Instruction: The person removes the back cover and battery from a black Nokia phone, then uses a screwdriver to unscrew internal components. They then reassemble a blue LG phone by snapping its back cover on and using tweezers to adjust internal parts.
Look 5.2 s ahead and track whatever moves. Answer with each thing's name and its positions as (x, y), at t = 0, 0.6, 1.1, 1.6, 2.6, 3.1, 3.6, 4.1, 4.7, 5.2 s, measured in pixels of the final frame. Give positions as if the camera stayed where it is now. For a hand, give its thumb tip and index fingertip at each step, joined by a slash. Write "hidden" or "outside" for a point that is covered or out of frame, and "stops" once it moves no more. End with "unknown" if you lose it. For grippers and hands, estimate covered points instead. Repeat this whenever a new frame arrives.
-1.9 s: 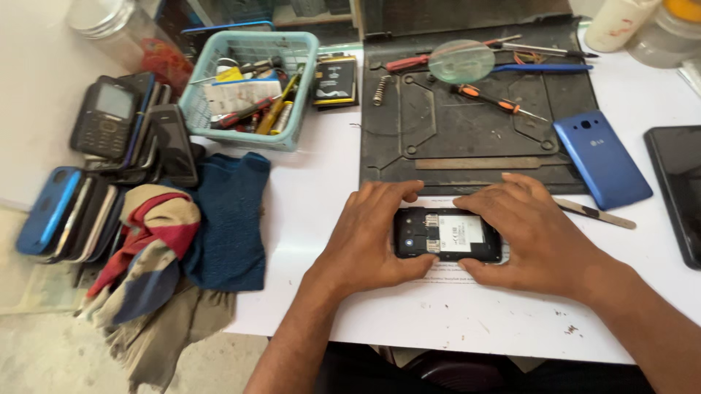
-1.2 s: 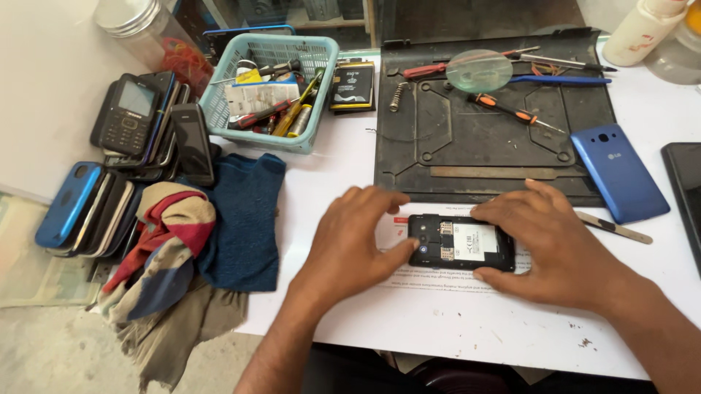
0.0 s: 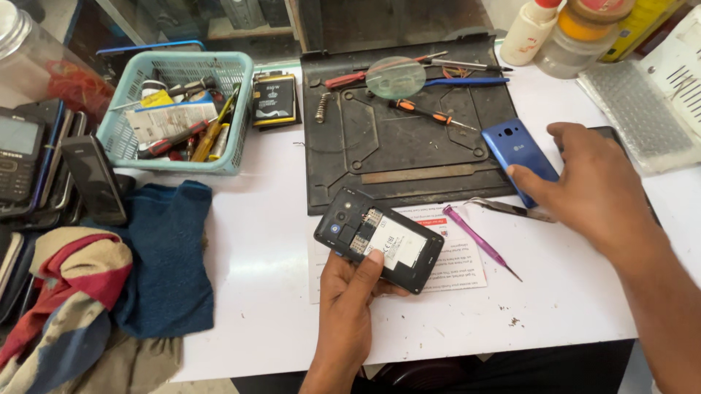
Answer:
black LG smartphone body: (379, 241) (413, 247) (402, 251) (396, 261) (401, 268) (400, 272) (392, 289) (387, 301) (396, 310) (396, 298)
blue LG back cover: (521, 161) (528, 157) (540, 173) (493, 236) (503, 234) (505, 236) (498, 240) (495, 242) (495, 242) (485, 258)
left hand: (372, 252)/(381, 239) (404, 266)/(408, 238) (344, 243)/(398, 216) (340, 252)/(410, 223) (357, 260)/(420, 236) (354, 258)/(429, 246) (324, 263)/(424, 242) (313, 265)/(414, 261) (319, 259)/(413, 258) (320, 258)/(413, 240)
right hand: (513, 172)/(555, 128) (526, 182)/(571, 143) (558, 192)/(559, 159) (540, 253)/(488, 218) (557, 238)/(493, 228) (558, 243)/(495, 232) (551, 249)/(487, 233) (544, 250)/(480, 237) (546, 255)/(480, 237) (522, 278)/(482, 244)

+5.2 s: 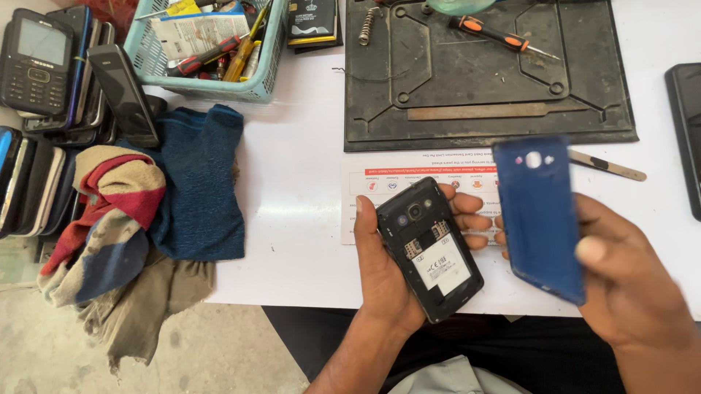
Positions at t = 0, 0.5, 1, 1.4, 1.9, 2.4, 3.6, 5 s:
black LG smartphone body: (429, 250) (434, 243) (441, 240) (437, 237) (463, 236) (479, 251) (474, 257) (474, 255)
blue LG back cover: (539, 217) (453, 232) (445, 233) (440, 234) (463, 234) (478, 257) (474, 262) (467, 271)
left hand: (352, 201)/(455, 190) (362, 202)/(464, 183) (366, 203)/(454, 176) (400, 202)/(452, 179) (420, 209)/(421, 176) (414, 236)/(424, 217) (456, 267)/(450, 251) (434, 268)/(460, 227)
right hand: (575, 242)/(531, 202) (455, 278)/(480, 213) (444, 283)/(472, 220) (446, 287)/(475, 221) (505, 272)/(498, 251) (500, 288)/(507, 256) (477, 273)/(495, 244) (481, 281)/(499, 259)

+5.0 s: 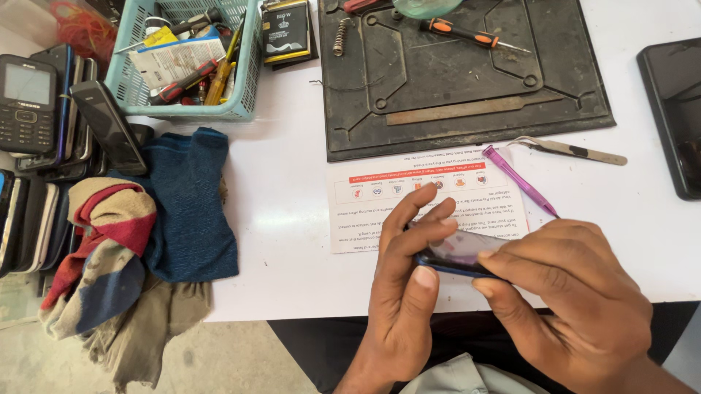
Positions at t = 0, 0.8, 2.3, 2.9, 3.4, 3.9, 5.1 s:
black LG smartphone body: (466, 253) (465, 259) (458, 252) (466, 248) (466, 253) (482, 253) (471, 269)
blue LG back cover: (460, 269) (458, 278) (458, 249) (466, 244) (466, 247) (482, 251) (471, 267)
left hand: (426, 269)/(450, 226) (434, 277)/(450, 261) (395, 242)/(401, 214) (431, 278)/(411, 231) (413, 260)/(409, 222) (434, 263)/(434, 241) (455, 279)/(449, 263)
right hand: (476, 277)/(491, 254) (467, 286)/(479, 267) (517, 267)/(517, 238) (559, 207)/(510, 209) (539, 272)/(531, 237) (551, 257)/(544, 230) (500, 289)/(504, 263)

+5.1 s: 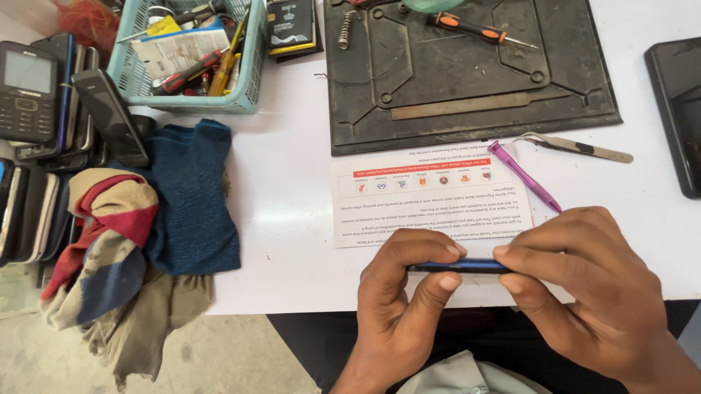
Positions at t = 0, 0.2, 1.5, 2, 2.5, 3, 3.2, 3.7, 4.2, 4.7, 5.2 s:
black LG smartphone body: (473, 266) (472, 261) (517, 236) (504, 215) (467, 204) (446, 208) (432, 228) (431, 227) (442, 218) (453, 217) (459, 214)
blue LG back cover: (473, 264) (472, 260) (515, 219) (498, 195) (440, 172) (452, 201) (434, 227) (433, 225) (442, 218) (453, 217) (468, 197)
left hand: (458, 275)/(451, 259) (472, 273)/(462, 252) (503, 251)/(489, 229) (496, 242)/(479, 238) (475, 236)/(472, 224) (451, 220)/(421, 184) (438, 226)/(410, 185) (404, 211)/(440, 190) (428, 228)/(444, 200) (451, 235)/(446, 199) (433, 231)/(450, 212)
right hand: (501, 286)/(506, 260) (486, 283)/(488, 251) (586, 186)/(529, 218) (578, 171)/(523, 212) (525, 173)/(522, 223) (471, 241)/(482, 222) (461, 257)/(469, 227) (469, 263)/(481, 236) (511, 251)/(495, 230) (489, 256)/(493, 250) (479, 263)/(491, 227)

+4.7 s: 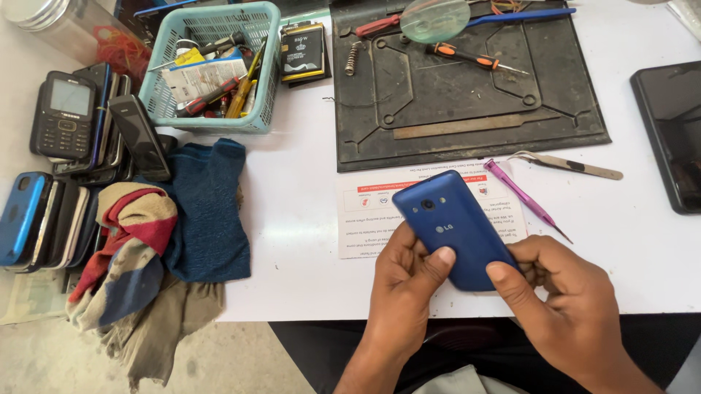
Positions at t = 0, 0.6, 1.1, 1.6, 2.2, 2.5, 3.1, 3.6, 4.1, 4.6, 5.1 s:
black LG smartphone body: (456, 232) (461, 229) (478, 233) (484, 215) (480, 240) (477, 243) (465, 228) (458, 238) (451, 244) stops
blue LG back cover: (456, 232) (469, 213) (482, 195) (484, 166) hidden hidden hidden (461, 238) (452, 243) stops
left hand: (453, 249)/(449, 214) (436, 245)/(453, 227) (451, 247)/(456, 224) (461, 233)/(462, 212) (447, 245)/(457, 225) (441, 251)/(453, 229) (433, 243)/(444, 221) (485, 262)/(452, 211) (445, 238)/(459, 218) (430, 232)/(467, 220) (452, 243)/(441, 217)
right hand: (492, 271)/(495, 265) (481, 277)/(493, 242) (508, 239)/(507, 220) (514, 221)/(509, 207) (515, 248)/(501, 251) (514, 253)/(500, 253) (500, 268)/(496, 244) (479, 285)/(486, 242) (477, 290)/(497, 264) (469, 307)/(499, 254) (491, 294)/(509, 263)

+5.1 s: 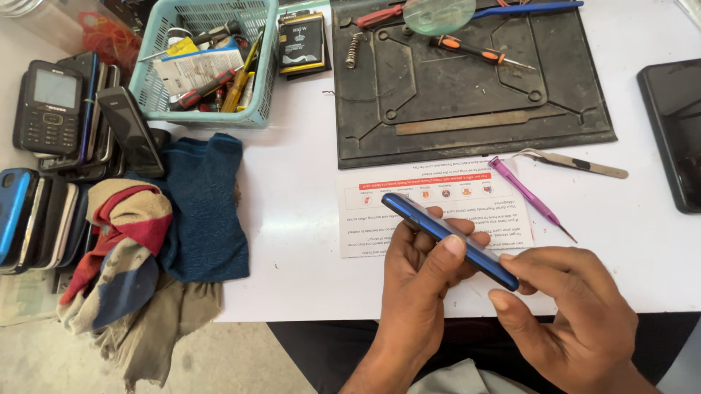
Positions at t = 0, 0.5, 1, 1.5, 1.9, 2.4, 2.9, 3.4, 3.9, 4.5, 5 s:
black LG smartphone body: (449, 241) (451, 243) (402, 228) (389, 223) (399, 222) (398, 223) (405, 228) (416, 236) (401, 228) (387, 221) (383, 227)
blue LG back cover: (449, 240) (451, 242) (402, 226) (390, 222) (403, 221) (407, 219) (422, 223) (434, 226) (416, 220) (399, 216) (402, 220)
curved metal tweezers: (575, 163) (575, 163) (575, 163) (563, 160) (563, 234) (495, 279) (485, 266) (480, 245) (481, 270) (489, 297) (488, 293)
left hand: (453, 241)/(440, 214) (456, 241)/(438, 220) (410, 225)/(390, 205) (404, 227)/(379, 191) (412, 224)/(395, 202) (421, 229)/(395, 195) (439, 243)/(398, 203) (455, 253)/(412, 206) (432, 242)/(393, 199) (409, 227)/(384, 197) (422, 238)/(378, 207)
right hand: (491, 292)/(510, 260) (497, 285)/(517, 262) (509, 252)/(527, 216) (555, 181)/(567, 163) (546, 240)/(555, 226) (498, 296)/(514, 282) (487, 290)/(502, 271) (489, 276)/(504, 260) (486, 295)/(499, 276) (490, 323)/(502, 307) (491, 325)/(502, 308)

